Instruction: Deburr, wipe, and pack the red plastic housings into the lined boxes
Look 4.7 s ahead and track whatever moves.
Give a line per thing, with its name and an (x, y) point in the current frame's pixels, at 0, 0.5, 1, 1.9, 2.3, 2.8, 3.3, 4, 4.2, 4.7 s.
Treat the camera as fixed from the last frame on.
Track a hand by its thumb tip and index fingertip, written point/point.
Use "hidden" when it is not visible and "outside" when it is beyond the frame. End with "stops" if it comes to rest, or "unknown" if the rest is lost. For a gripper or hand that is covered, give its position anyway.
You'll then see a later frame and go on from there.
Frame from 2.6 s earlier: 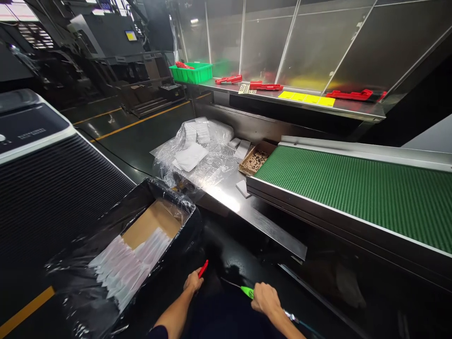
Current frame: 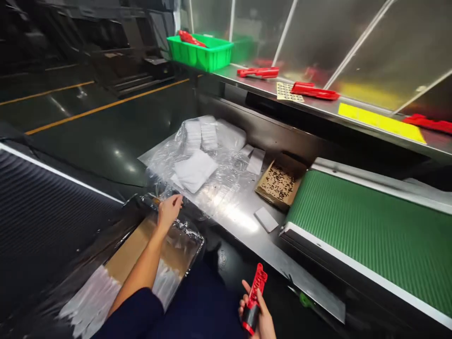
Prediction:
red plastic housing with black grip: (254, 298) (254, 289) (254, 281) (300, 316) (321, 333) (306, 307) (317, 315) outside outside outside
white foam sleeve: (196, 169) (195, 168) (191, 164) (246, 275) (256, 283) (252, 290) (253, 289) (299, 331) (302, 333) (286, 285)
left hand: (181, 196)/(185, 197) (179, 164)/(175, 165) (184, 158)/(183, 160) (233, 257)/(217, 251) (232, 264)/(220, 262) (240, 277)/(226, 272) (235, 266)/(228, 263) outside/(292, 324) outside/(300, 325) (292, 301)/(287, 303)

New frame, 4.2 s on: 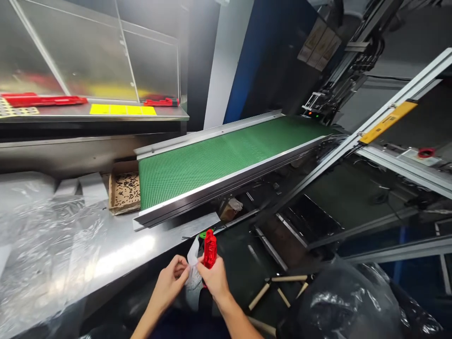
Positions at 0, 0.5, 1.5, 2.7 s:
red plastic housing with black grip: (209, 259) (212, 274) (204, 296) hidden
white foam sleeve: (194, 271) (185, 255) (198, 275) outside
left hand: (193, 268)/(186, 271) (189, 260)/(190, 265) (195, 292)/(197, 295) unknown
right hand: (195, 265)/(197, 264) (205, 267)/(206, 272) (204, 290)/(195, 296) outside

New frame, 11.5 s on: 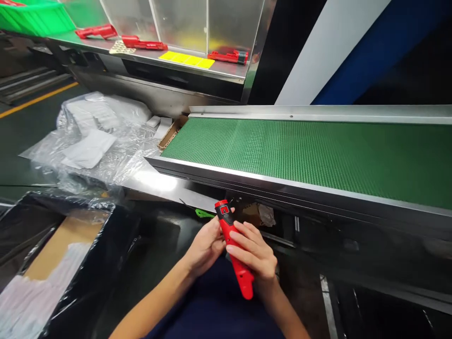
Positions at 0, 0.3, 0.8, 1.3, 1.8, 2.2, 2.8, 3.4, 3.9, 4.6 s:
red plastic housing with black grip: (234, 248) (203, 234) (133, 213) (98, 189) (99, 181) (87, 170) (77, 156) (68, 160) (74, 167) (78, 169)
left hand: (221, 222)/(234, 216) (210, 216)/(212, 218) (152, 210)/(171, 204) (116, 185)/(136, 191) (117, 172)/(141, 175) (105, 163)/(129, 172) (95, 147)/(115, 156) (91, 154)/(118, 162) (92, 157)/(118, 164) (99, 160)/(117, 170)
right hand: (234, 254)/(225, 249) (235, 236)/(242, 209) (153, 211)/(157, 208) (120, 187)/(126, 188) (132, 175)/(129, 176) (114, 163)/(123, 167) (115, 139)/(120, 137) (98, 155)/(102, 158) (107, 151)/(109, 147) (101, 157)/(114, 151)

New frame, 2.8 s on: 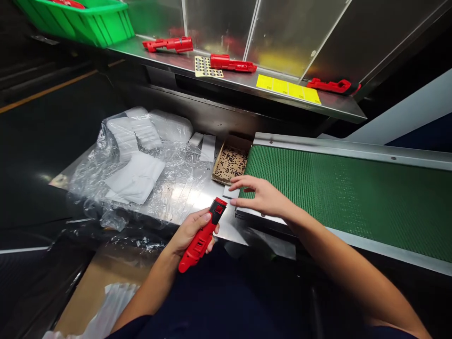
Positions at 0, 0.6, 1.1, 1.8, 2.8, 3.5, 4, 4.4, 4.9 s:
red plastic housing with black grip: (203, 235) (210, 254) (211, 257) (220, 263) (217, 257) (168, 246) (169, 237) (205, 235) (230, 267)
white sponge block: (231, 192) (231, 192) (231, 192) (231, 192) (231, 192) (231, 194) (216, 232) (231, 271) (269, 256)
left hand: (213, 215)/(220, 216) (228, 236)/(234, 230) (226, 239)/(228, 229) (229, 239)/(233, 241) (231, 233)/(232, 244) (169, 219)/(174, 227) (153, 225)/(157, 214) (197, 234)/(194, 224) (229, 259)/(238, 234)
right hand: (230, 199)/(228, 192) (233, 235)/(239, 239) (235, 223)/(231, 215) (233, 235)/(226, 213) (247, 220)/(227, 215) (223, 204)/(225, 195) (213, 239)/(215, 227) (239, 303)/(213, 242) (287, 272)/(246, 234)

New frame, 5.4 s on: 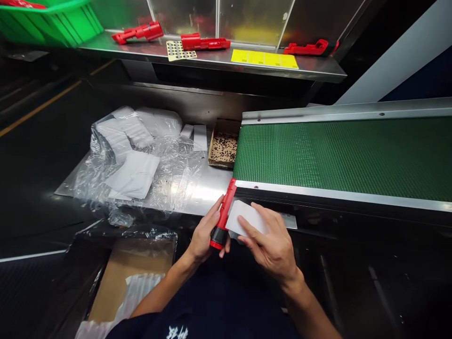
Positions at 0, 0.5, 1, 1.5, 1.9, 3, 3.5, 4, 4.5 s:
red plastic housing with black grip: (224, 216) (225, 219) (225, 219) (228, 222) (226, 226) (228, 226) (228, 227) (233, 226) (230, 228)
white sponge block: (245, 219) (238, 216) (238, 212) (256, 201) (253, 209) (268, 209) (274, 206) (262, 222) (277, 208)
left hand: (223, 211)/(225, 197) (223, 215)/(228, 201) (222, 214)/(227, 202) (225, 215)/(236, 203) (224, 215)/(237, 205) (225, 219)/(236, 205) (224, 222)/(232, 206) (229, 226)/(233, 207) (224, 223)/(233, 205)
right hand: (243, 237)/(239, 218) (239, 225)/(232, 212) (237, 219)/(230, 209) (250, 212)/(244, 201) (248, 221)/(240, 211) (262, 225)/(253, 214) (271, 222)/(259, 210) (266, 228)/(253, 221) (282, 223)/(274, 207)

